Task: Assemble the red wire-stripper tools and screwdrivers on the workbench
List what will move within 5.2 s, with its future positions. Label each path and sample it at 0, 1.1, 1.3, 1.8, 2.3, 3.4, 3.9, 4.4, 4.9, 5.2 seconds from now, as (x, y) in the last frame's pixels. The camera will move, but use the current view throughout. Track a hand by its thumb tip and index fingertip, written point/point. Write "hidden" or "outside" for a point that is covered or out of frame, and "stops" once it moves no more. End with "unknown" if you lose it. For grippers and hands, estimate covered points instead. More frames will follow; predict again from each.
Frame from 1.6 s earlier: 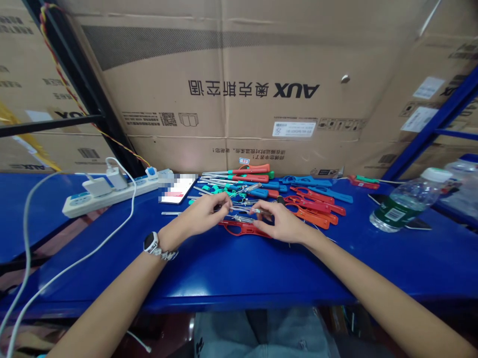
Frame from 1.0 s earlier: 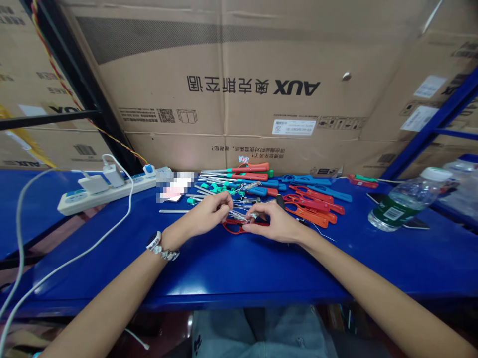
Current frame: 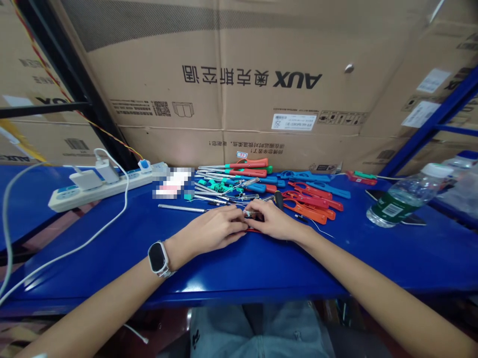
red plastic casing half: (250, 229) (257, 223) (256, 224) (252, 224) (251, 223) (247, 224) (247, 222) (241, 223) stops
metal tube with clear lighter mechanism: (245, 216) (248, 217) (248, 218) (248, 219) (247, 218) (243, 218) (240, 217) (234, 215) stops
left hand: (245, 233)/(248, 232) (248, 232)/(246, 239) (248, 232)/(246, 238) (247, 232)/(246, 237) (246, 227)/(247, 220) (241, 217)/(239, 220) (234, 219)/(239, 222) (231, 219)/(235, 221) (227, 217)/(232, 220) (230, 216)/(232, 222)
right hand: (244, 220)/(245, 219) (259, 215)/(255, 216) (258, 217)/(257, 220) (257, 222)/(250, 218) (258, 224)/(250, 215) (257, 223)/(252, 213) (254, 223)/(252, 215) (243, 217)/(241, 221) (244, 219)/(244, 224) (244, 219)/(244, 224)

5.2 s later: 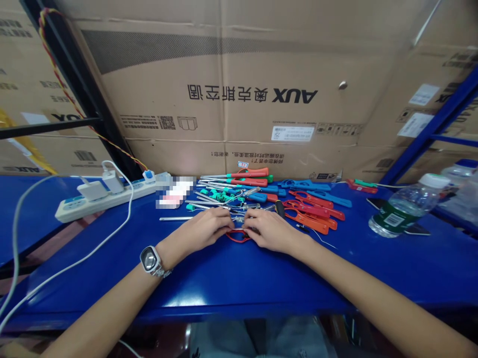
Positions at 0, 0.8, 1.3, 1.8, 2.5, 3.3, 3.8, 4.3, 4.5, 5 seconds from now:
left hand: (232, 226)/(234, 232) (236, 229)/(237, 232) (237, 227)/(235, 230) (231, 226)/(231, 232) (226, 237)/(234, 233) stops

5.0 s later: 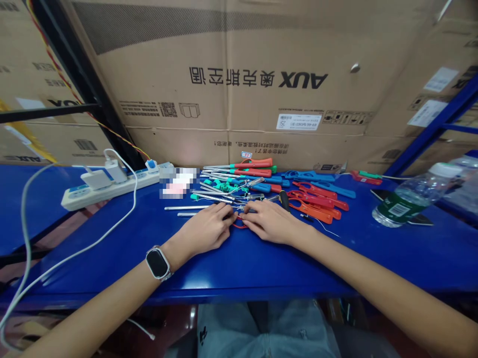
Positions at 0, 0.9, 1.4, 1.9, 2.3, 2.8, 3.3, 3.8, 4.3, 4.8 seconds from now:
left hand: (229, 225)/(237, 220) (233, 226)/(240, 215) (235, 227)/(236, 218) (246, 225)/(245, 216) (245, 225)/(245, 217) (237, 224)/(237, 220) (224, 217)/(230, 220) (225, 218)/(226, 224) (228, 219)/(225, 224) (230, 219)/(231, 223)
right hand: (244, 223)/(243, 223) (263, 227)/(253, 222) (263, 226)/(252, 220) (250, 215)/(247, 215) (252, 215)/(250, 220) stops

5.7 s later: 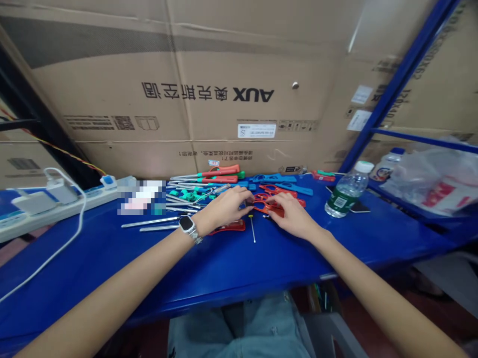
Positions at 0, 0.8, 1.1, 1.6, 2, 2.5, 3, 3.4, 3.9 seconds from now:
orange plastic casing half: (269, 208) (273, 198) (243, 200) (205, 214) (216, 207) (203, 209) stops
small green plastic trigger: hidden hidden hidden hidden hidden (200, 199) (200, 199) (188, 197) (186, 197)
left hand: (252, 207)/(253, 205) (263, 196)/(263, 196) (243, 202)/(243, 200) (207, 222)/(210, 209) (197, 208)/(201, 207) (181, 199)/(184, 202) stops
right hand: (269, 211)/(264, 205) (270, 201)/(267, 200) (246, 205)/(241, 204) (220, 219)/(219, 212) (235, 205)/(232, 208) (212, 197)/(211, 200) (191, 199)/(190, 199) (194, 199)/(193, 197) (195, 198)/(194, 198)

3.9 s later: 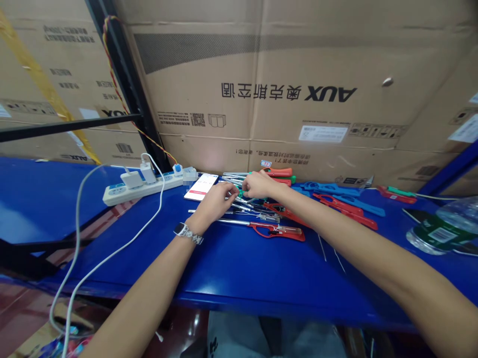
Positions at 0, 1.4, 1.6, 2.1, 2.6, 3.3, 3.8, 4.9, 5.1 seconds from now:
metal tube with clear lighter mechanism: (247, 224) (247, 224) (247, 224) (247, 224) (247, 224) (257, 224) stops
small green plastic trigger: (242, 192) (274, 203) (276, 213) (275, 207) (271, 210) (265, 224) (268, 228) (272, 230) (273, 229)
left hand: (235, 194)/(238, 196) (271, 206)/(271, 205) (273, 212)/(273, 207) (273, 215)/(274, 205) (267, 201)/(262, 217) (260, 221)/(266, 222) (259, 223)/(266, 226) (265, 226)/(266, 230) (265, 228)/(268, 228)
right hand: (247, 194)/(246, 194) (274, 206)/(274, 199) (274, 206)/(277, 206) (276, 202)/(279, 207) (272, 210)/(275, 212) (278, 224)/(278, 225) (276, 227)/(276, 228) (271, 228)/(273, 224) (268, 229)/(271, 229)

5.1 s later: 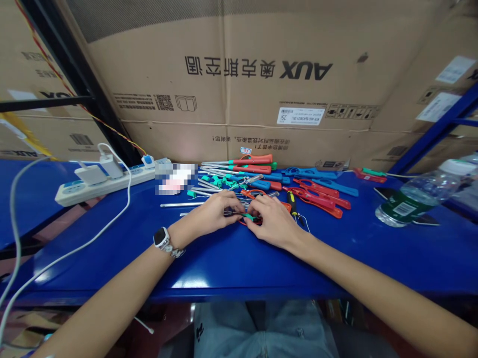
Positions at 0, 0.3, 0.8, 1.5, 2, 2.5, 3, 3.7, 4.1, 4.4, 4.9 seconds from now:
metal tube with clear lighter mechanism: (235, 214) (242, 213) (245, 212) (241, 210) (244, 211) (245, 210) (245, 209) (245, 210) (245, 210) (245, 210) (249, 209)
right hand: (246, 218)/(249, 218) (250, 217)/(249, 217) (251, 215)/(251, 216) (252, 215)/(252, 217) (252, 215)/(252, 217) (253, 214)/(253, 215) (254, 212)/(253, 216) stops

